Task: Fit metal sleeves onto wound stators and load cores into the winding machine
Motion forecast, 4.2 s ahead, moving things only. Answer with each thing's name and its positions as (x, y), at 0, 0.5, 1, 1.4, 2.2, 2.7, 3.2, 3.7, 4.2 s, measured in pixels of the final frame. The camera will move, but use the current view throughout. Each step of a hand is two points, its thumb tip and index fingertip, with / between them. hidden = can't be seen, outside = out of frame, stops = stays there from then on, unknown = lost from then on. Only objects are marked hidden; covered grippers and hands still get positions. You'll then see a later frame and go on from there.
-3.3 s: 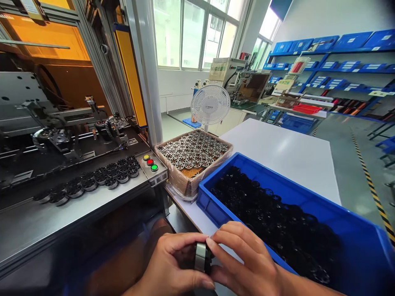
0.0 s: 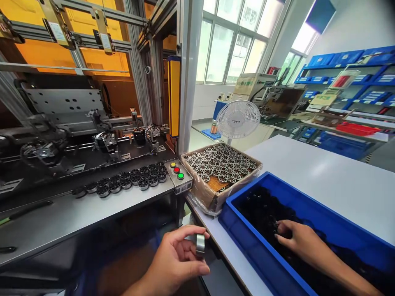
silver metal stator core: (200, 245) (217, 261) (241, 279) (239, 276) (247, 287) (221, 263) (224, 261) (239, 277) (242, 281)
black plastic end cap: (281, 231) (270, 246) (250, 283) (246, 282) (252, 293) (244, 286) (236, 280) (229, 274) (231, 278)
black plastic end cap: hidden hidden hidden hidden hidden hidden (280, 210) (247, 281) (250, 286)
left hand: (211, 277)/(207, 235) (232, 295)/(222, 249) outside/(248, 266) outside/(245, 262) outside/(252, 269) (235, 272)/(233, 247) (230, 279)/(231, 248) outside/(246, 264) outside/(246, 267)
right hand: (276, 235)/(282, 239) (271, 250)/(266, 244) (260, 290)/(256, 293) (257, 284)/(249, 267) outside/(248, 281) (272, 220)/(274, 219) (273, 212)/(272, 208) (254, 284)/(253, 291) (259, 295)/(252, 275)

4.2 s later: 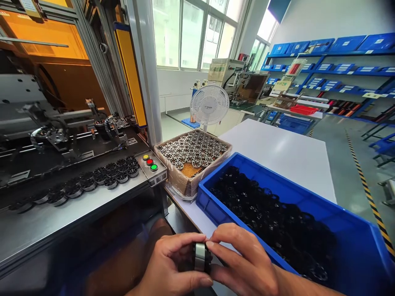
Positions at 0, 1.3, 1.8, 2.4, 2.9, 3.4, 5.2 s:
silver metal stator core: (200, 257) (26, 212) (35, 208) stops
silver metal stator core: hidden hidden (177, 164) (188, 215) (182, 254) (195, 258) (195, 234)
black plastic end cap: hidden hidden hidden (243, 202) (205, 249) (204, 259) (195, 241)
left hand: (210, 290)/(207, 242) (37, 221)/(40, 214) (182, 169)/(179, 166) (189, 224)/(185, 204) (194, 286)/(189, 240) (208, 287)/(203, 243) (193, 242)/(195, 224)
right hand: (215, 264)/(209, 248) (229, 209)/(224, 200) (241, 214)/(234, 214) (242, 201)/(237, 203) (210, 249)/(215, 257) (211, 262)/(209, 260) (219, 204)/(220, 193)

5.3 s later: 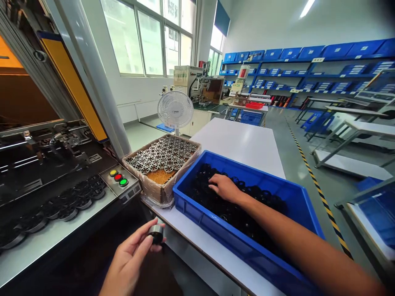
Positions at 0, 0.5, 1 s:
silver metal stator core: (156, 233) (148, 260) (165, 270)
black plastic end cap: (156, 239) (142, 263) (159, 271)
black plastic end cap: hidden (210, 182) (173, 269)
left hand: (156, 238)/(159, 222) (162, 273)/(157, 240) outside/(175, 250)
right hand: (204, 187)/(204, 185) (208, 184)/(207, 183) (182, 260)/(169, 261)

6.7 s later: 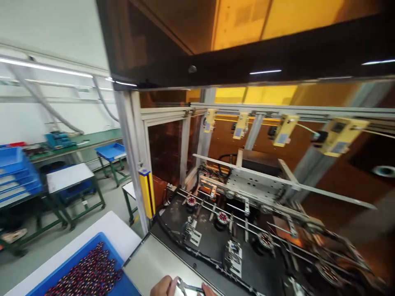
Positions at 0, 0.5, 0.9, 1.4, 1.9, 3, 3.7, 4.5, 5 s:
green and black cutting pliers: hidden (190, 295) (189, 295) (188, 295) outside (175, 206) (180, 209) (175, 209) (218, 228)

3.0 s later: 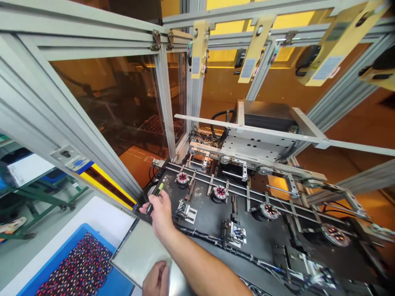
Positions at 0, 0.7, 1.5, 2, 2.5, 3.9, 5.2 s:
green and black cutting pliers: (157, 195) (166, 193) (153, 207) (215, 211) (213, 209) (281, 236) (367, 272)
right hand: (151, 193)/(155, 192) (164, 188)/(164, 189) (151, 219)/(151, 211) (213, 211)/(208, 212) (210, 205)/(206, 209) (284, 243)/(273, 240) (382, 285)/(352, 267)

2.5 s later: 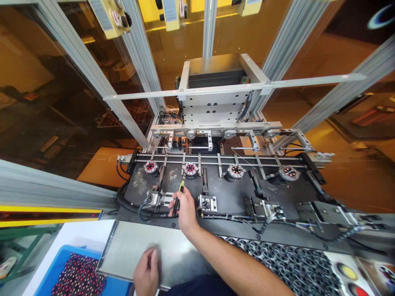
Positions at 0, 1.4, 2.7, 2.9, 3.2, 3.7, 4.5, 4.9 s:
green and black cutting pliers: (181, 190) (240, 194) (308, 198) (307, 196) (307, 196) (205, 263) (187, 245) (187, 245)
right hand: (177, 187)/(175, 192) (244, 199)/(237, 198) (319, 204)/(299, 197) (318, 204)/(299, 197) (316, 202)/(299, 196) outside/(206, 260) (207, 228)/(200, 217) (192, 176)/(188, 169)

